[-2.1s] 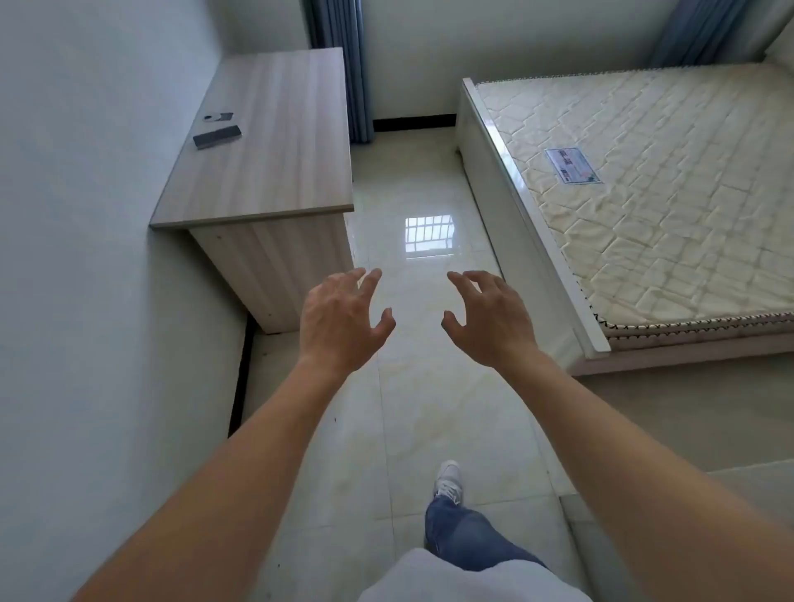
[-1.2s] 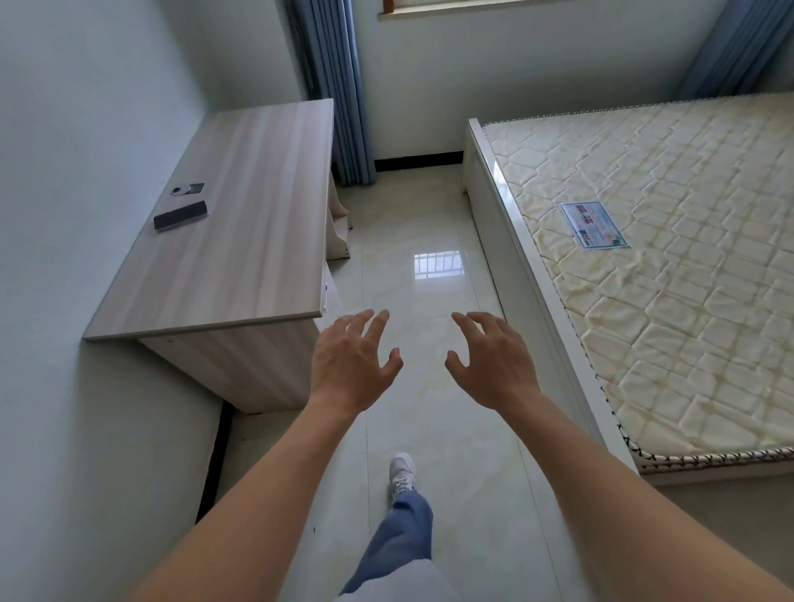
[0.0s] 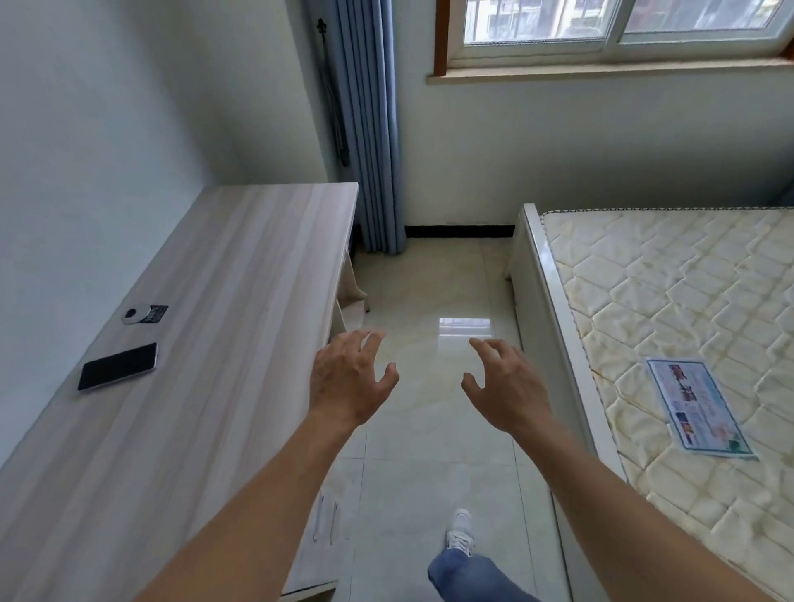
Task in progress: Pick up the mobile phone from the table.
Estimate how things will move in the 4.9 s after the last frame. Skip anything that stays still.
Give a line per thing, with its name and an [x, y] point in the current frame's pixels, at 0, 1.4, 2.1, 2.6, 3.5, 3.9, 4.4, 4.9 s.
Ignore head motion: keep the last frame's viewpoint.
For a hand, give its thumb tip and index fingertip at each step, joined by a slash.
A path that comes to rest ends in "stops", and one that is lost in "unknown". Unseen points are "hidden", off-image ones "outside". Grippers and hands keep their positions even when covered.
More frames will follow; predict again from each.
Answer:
black smartphone: [118, 366] [118, 366] [118, 366] [118, 366] [117, 371] [114, 372] [108, 324] [133, 278]
left hand: [390, 365]/[378, 339] [214, 307]/[191, 305] [176, 357]/[146, 366] [171, 380]/[114, 402] [178, 381]/[113, 402] [181, 381]/[115, 403] [102, 335]/[104, 348] [131, 290]/[139, 290]
right hand: [466, 377]/[475, 341] [251, 265]/[239, 252] [194, 301]/[172, 296] [157, 340]/[141, 335] [113, 379]/[127, 357] [114, 378]/[119, 363] [102, 323]/[106, 325] [124, 273]/[125, 279]

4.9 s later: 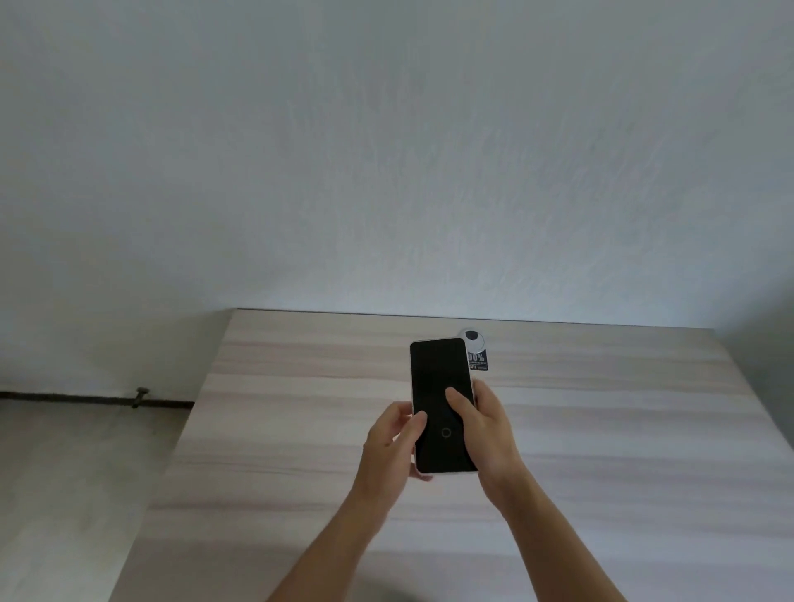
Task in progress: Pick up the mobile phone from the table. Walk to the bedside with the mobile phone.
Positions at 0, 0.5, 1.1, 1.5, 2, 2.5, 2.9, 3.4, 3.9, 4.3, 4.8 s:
black smartphone: [444, 405] [423, 445] [361, 543] outside outside outside outside hidden hidden hidden hidden
left hand: [421, 416]/[428, 419] [399, 451]/[411, 453] [342, 573]/[359, 565] outside outside unknown
right hand: [449, 392]/[444, 392] [429, 431]/[424, 432] [362, 521]/[357, 529] outside outside outside outside unknown

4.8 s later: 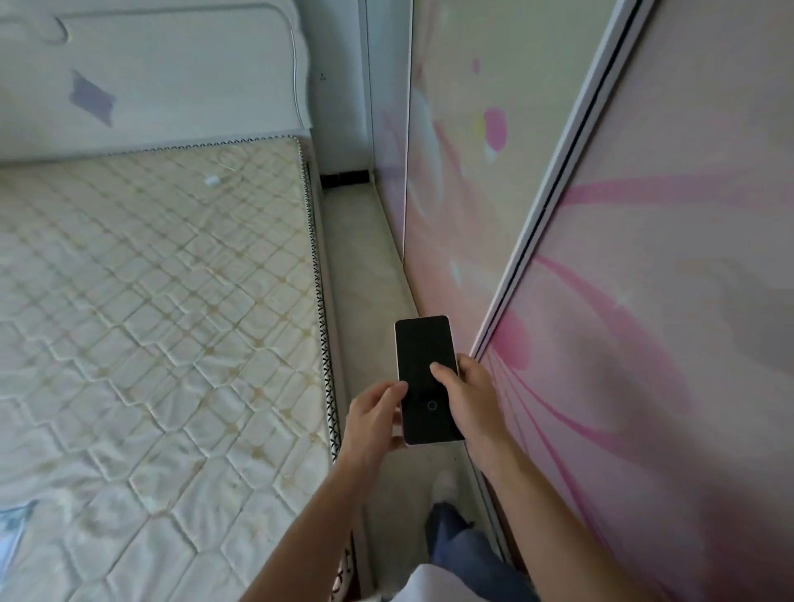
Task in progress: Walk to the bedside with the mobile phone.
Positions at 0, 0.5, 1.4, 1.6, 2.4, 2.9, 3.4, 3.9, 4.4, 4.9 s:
black smartphone: [429, 379] [399, 264] [350, 144] [337, 121] [330, 70] [330, 47] [315, 30] [285, 28] [237, 35] [228, 65]
left hand: [403, 389]/[419, 396] [377, 262]/[390, 268] [334, 135]/[344, 140] [320, 111]/[329, 120] [318, 62]/[325, 68] [320, 38]/[325, 40] [304, 22]/[309, 23] [275, 19]/[280, 17] [234, 27]/[238, 29] [228, 54]/[230, 58]
right hand: [433, 366]/[428, 365] [399, 249]/[395, 252] [351, 132]/[349, 136] [337, 109]/[334, 111] [330, 59]/[329, 62] [331, 38]/[329, 38] [314, 22]/[313, 24] [284, 22]/[283, 25] [233, 28]/[233, 30] [222, 57]/[222, 58]

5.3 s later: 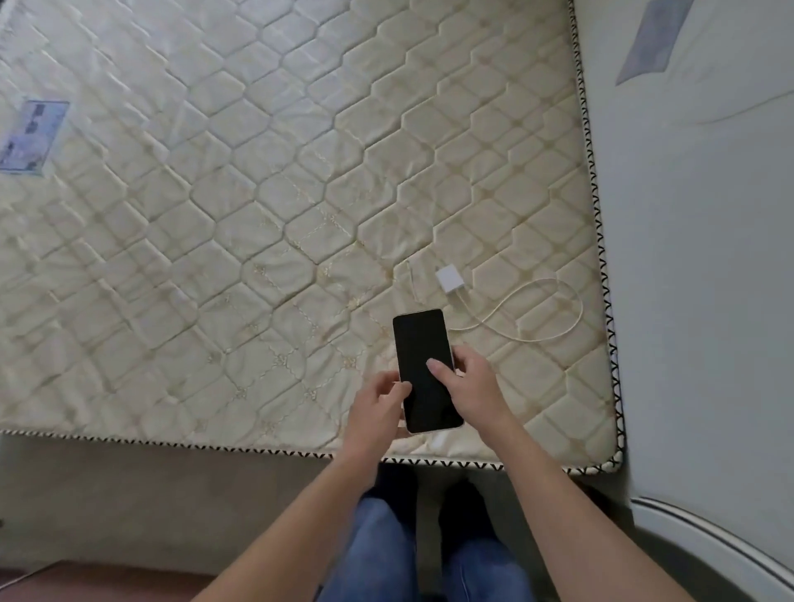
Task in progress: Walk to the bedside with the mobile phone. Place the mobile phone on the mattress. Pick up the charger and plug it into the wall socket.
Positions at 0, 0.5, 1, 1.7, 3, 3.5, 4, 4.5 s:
black smartphone: [427, 370] [400, 355] [398, 333] [399, 335] [399, 335] hidden hidden hidden
white charger with cable: [449, 278] [449, 278] [449, 278] [449, 280] [776, 561] outside outside outside
left hand: [406, 386]/[413, 383] [388, 361]/[391, 355] [389, 347]/[393, 331] [384, 343]/[376, 302] [737, 493]/outside outside outside outside
right hand: [430, 362]/[429, 361] [403, 351]/[409, 352] [402, 330]/[407, 327] [437, 288]/[461, 272] [764, 537]/[764, 548] outside outside outside

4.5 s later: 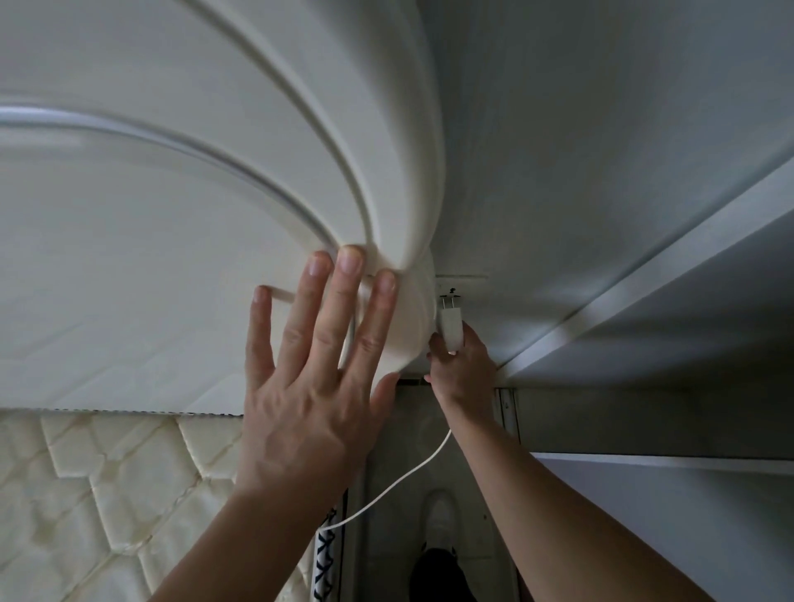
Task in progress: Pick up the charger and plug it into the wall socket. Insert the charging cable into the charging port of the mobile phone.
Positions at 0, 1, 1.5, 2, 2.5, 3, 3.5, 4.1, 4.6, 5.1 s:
white charger with cable: [450, 328] [449, 322] [450, 314] [450, 310] [451, 311] [452, 333] stops
left hand: [388, 362]/[376, 276] [380, 365]/[373, 276] [399, 364]/[372, 273] [406, 364]/[369, 274] [395, 366]/[374, 274] [361, 484]/[354, 329] unknown
right hand: [431, 335]/[437, 327] [444, 321]/[437, 318] [443, 307]/[430, 321] [446, 304]/[441, 321] [443, 315]/[435, 323] [456, 349]/[481, 317] unknown

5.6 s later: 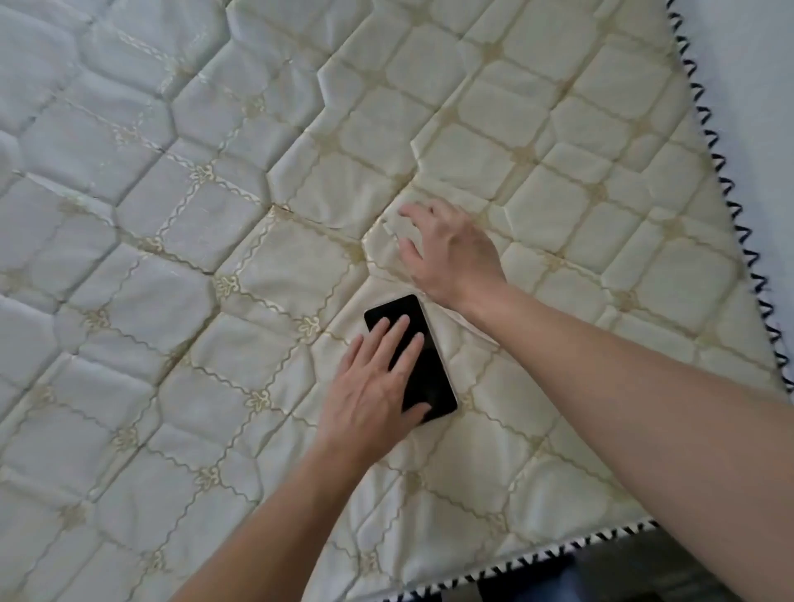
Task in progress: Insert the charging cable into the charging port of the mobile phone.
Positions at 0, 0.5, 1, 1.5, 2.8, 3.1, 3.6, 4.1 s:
black smartphone: [412, 357] [412, 357] [412, 357] [484, 219] [480, 218] [479, 218] [476, 212] [486, 206]
white charger with cable: [455, 321] [407, 242] [484, 288] [466, 348] [440, 345] [442, 349] [445, 348] [438, 343]
left hand: [429, 406]/[417, 334] [435, 420]/[416, 330] [447, 338]/[445, 248] [485, 266]/[498, 189] [485, 266]/[499, 188] [485, 266]/[498, 189] [486, 267]/[502, 199] [488, 258]/[497, 185]
right hand: [407, 239]/[406, 215] [386, 226]/[396, 228] [486, 233]/[491, 236] [516, 309]/[513, 311] [476, 291]/[485, 307] [477, 288]/[487, 299] [473, 279]/[481, 291] [465, 279]/[484, 291]

